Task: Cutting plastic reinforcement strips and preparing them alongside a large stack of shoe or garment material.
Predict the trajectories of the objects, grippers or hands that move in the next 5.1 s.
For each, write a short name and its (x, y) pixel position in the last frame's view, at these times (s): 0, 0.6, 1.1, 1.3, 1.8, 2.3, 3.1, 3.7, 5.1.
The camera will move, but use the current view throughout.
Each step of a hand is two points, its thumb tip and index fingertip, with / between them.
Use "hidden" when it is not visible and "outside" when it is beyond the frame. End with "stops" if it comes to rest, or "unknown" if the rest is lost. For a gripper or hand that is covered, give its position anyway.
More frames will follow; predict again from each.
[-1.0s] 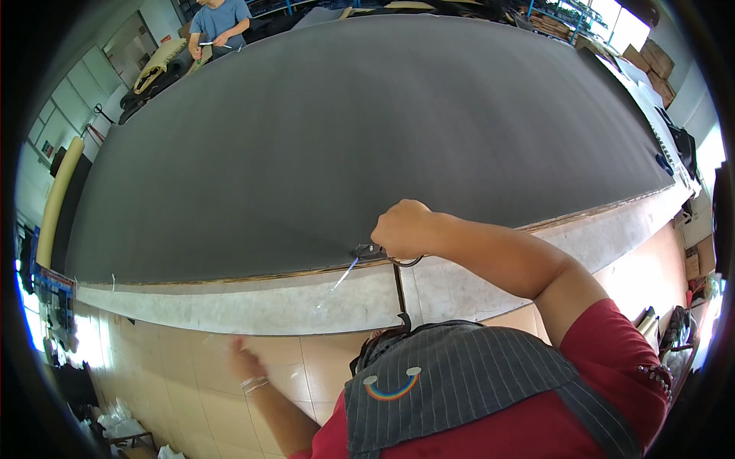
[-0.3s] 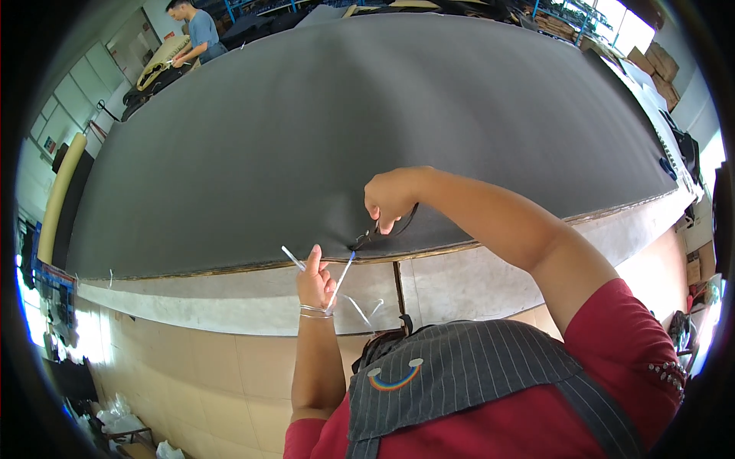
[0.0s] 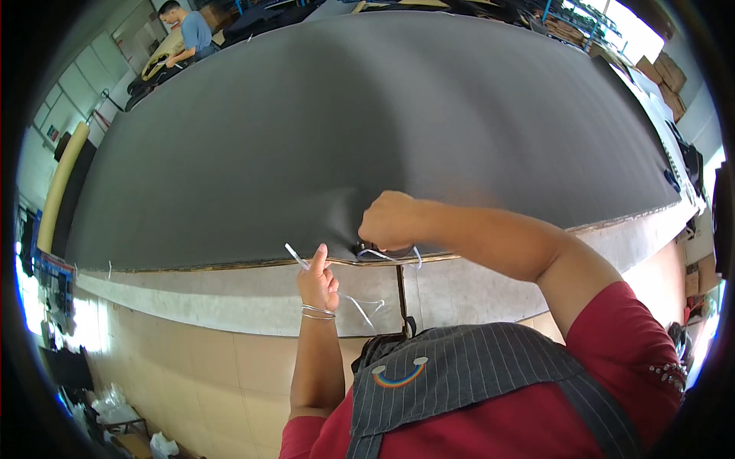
metal scissors: (366, 246) (428, 170) (437, 209) stops
bunch of white plastic strips: (303, 263) (320, 273) (329, 265) (339, 274) (342, 257) (344, 262) (332, 274) (342, 276) hidden
white plastic tie strip: (393, 257) (372, 271) (375, 259) (365, 234) (354, 255) (352, 248) (378, 222) (371, 224) (367, 236)
left hand: (322, 247)/(321, 261) (341, 261)/(334, 269) (349, 259)/(349, 262) (354, 271)/(358, 275) (359, 263)/(357, 254) (359, 255)/(357, 254) (364, 237)/(358, 232) (382, 258)/(376, 259) (371, 249)/(368, 246)
right hand: (390, 244)/(386, 235) (458, 189)/(449, 169) (378, 259)/(366, 241) (359, 249)/(357, 242) (364, 252)/(362, 249) (349, 241)/(356, 242) (365, 226)/(367, 230) (364, 220)/(372, 209) (361, 246)/(363, 249)

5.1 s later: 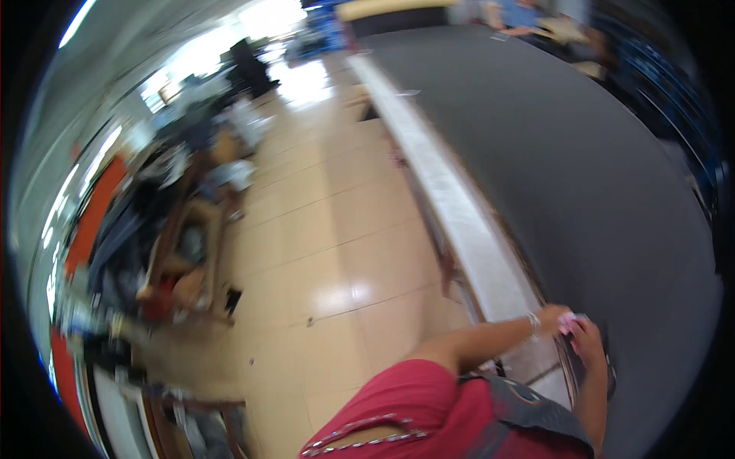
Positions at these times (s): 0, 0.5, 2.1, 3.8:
white plastic tie strip: (570, 321) (554, 321) hidden hidden
left hand: (564, 330)/(564, 326) (558, 318)/(555, 316) (545, 324)/(539, 326) unknown
right hand: (570, 321)/(565, 324) (567, 322)/(565, 322) (589, 376)/(591, 375) unknown

